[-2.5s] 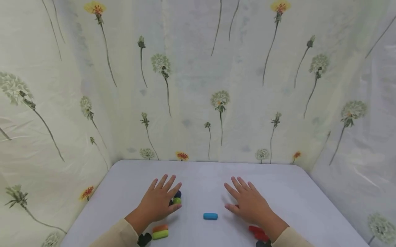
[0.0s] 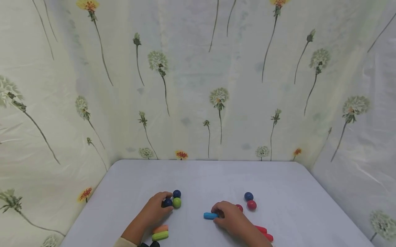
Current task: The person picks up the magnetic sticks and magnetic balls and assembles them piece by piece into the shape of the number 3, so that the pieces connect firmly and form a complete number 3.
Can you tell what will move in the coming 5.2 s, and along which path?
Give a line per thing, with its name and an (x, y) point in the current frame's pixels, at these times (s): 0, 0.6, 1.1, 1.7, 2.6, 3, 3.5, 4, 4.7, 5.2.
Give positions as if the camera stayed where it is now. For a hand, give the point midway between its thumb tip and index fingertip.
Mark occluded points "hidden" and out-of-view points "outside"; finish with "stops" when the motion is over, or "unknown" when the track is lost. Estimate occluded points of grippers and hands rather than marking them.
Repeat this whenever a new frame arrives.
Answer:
dark blue magnetic ball: (168, 202) (166, 204) (166, 208) (172, 216) (194, 218) (196, 218) (199, 218) (199, 216) stops
left hand: (182, 198) (181, 202) (179, 207) (183, 213) (205, 216) (207, 216) (209, 215) (208, 215) stops
right hand: (219, 214) (219, 213) (220, 213) (220, 213) (219, 214) (219, 214) (219, 214) (229, 206) (241, 205) (244, 208)

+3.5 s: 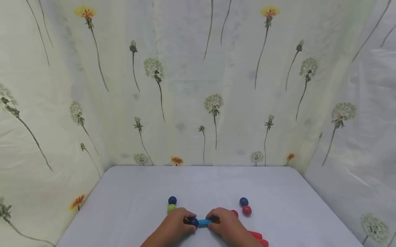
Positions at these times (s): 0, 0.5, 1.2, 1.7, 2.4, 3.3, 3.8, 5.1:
red magnetic ball: (235, 214) (235, 214) (235, 214) (233, 215) (226, 216) (217, 219) stops
right hand: (213, 219) (223, 211) (236, 210) (239, 213) (232, 214) (221, 215) (225, 214) (257, 220)

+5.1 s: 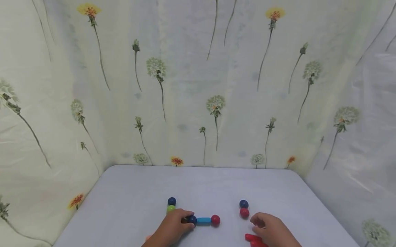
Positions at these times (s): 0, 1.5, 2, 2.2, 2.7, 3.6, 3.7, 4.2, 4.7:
red magnetic stick: (253, 238) (251, 237) (250, 233) (249, 233) (241, 227) (221, 208) (220, 207) (215, 206) (215, 207)
right hand: (256, 223) (259, 233) (259, 229) (256, 229) (247, 224) (230, 208) (227, 208) (223, 206) (222, 208)

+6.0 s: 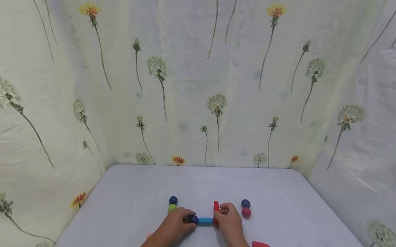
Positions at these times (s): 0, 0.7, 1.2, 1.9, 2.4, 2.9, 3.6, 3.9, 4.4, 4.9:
red magnetic ball: (246, 213) (246, 213) (246, 213) (246, 213) (246, 213) (245, 213) (237, 214) (229, 212) (222, 205) (217, 201)
left hand: (204, 218) (214, 220) (217, 220) (218, 220) (221, 219) stops
right hand: (225, 207) (225, 206) (225, 207) (232, 203) (247, 199) (253, 203) (242, 210) (235, 208) (228, 201) (224, 197)

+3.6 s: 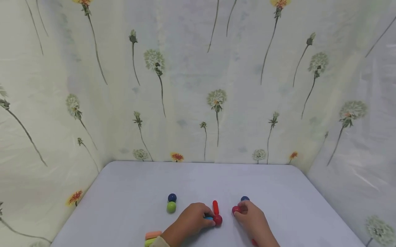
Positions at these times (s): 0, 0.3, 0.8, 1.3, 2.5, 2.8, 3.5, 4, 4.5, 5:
red magnetic ball: (236, 211) (229, 209) (222, 202) (216, 198) stops
right hand: (242, 207) (235, 205) (228, 197) (224, 194) (227, 192) (233, 188) (246, 207) (255, 230) (259, 236) (261, 235)

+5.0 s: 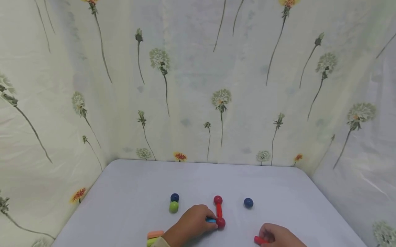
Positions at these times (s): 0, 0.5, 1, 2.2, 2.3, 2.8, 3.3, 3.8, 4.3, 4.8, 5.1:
red magnetic stick: (261, 241) (250, 228) (237, 222) (221, 187) (220, 186) (218, 187) stops
right hand: (264, 237) (254, 227) (242, 222) (229, 187) (228, 185) (226, 186) (225, 187) (225, 187) (226, 185) (232, 183) (245, 186)

